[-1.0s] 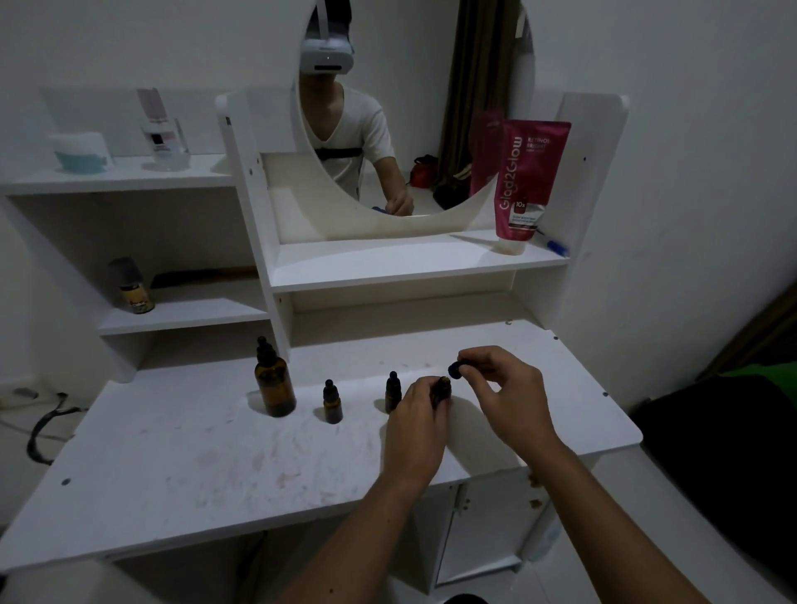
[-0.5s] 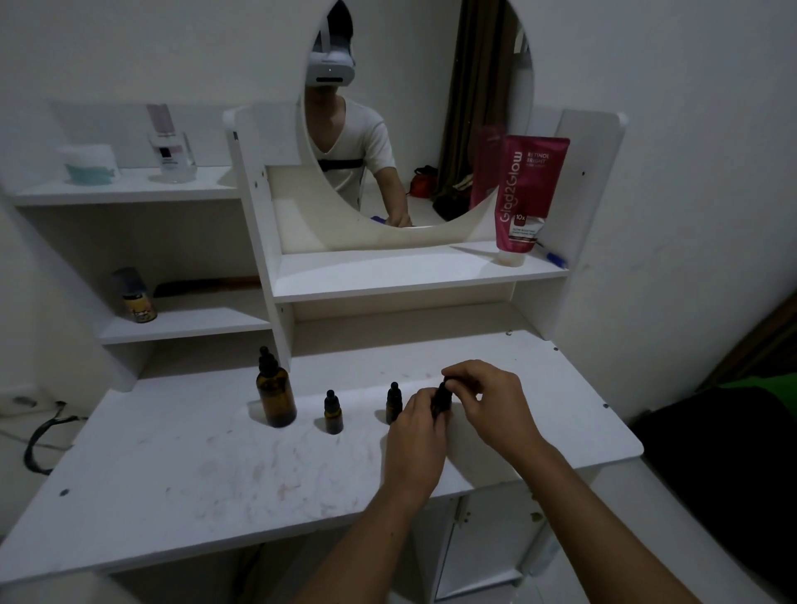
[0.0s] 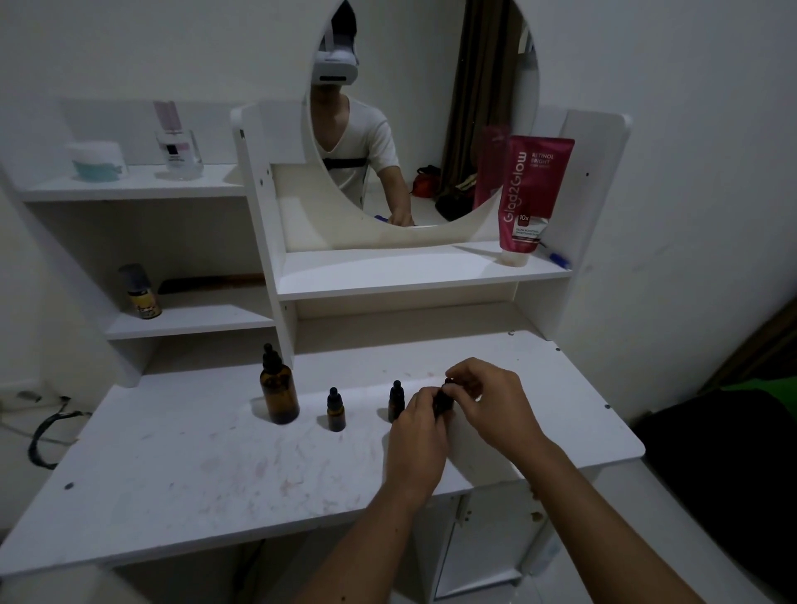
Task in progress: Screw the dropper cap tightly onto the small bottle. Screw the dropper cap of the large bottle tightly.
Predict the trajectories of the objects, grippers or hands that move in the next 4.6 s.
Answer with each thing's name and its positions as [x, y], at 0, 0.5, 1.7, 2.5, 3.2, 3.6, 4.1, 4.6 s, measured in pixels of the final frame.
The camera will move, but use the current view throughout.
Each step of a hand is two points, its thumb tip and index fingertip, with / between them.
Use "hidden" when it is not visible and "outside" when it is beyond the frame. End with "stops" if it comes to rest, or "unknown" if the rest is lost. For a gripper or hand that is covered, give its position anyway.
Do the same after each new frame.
left hand: [445, 406]/[444, 393] [446, 407]/[444, 389] [437, 422]/[427, 389] [289, 414]/[257, 398] [292, 404]/[277, 382] stops
right hand: [447, 387]/[447, 378] [448, 388]/[448, 369] [447, 390]/[456, 368] [283, 362]/[285, 334] [265, 359]/[269, 342] [264, 355]/[268, 335] [282, 364]/[274, 354] [274, 366]/[276, 358]

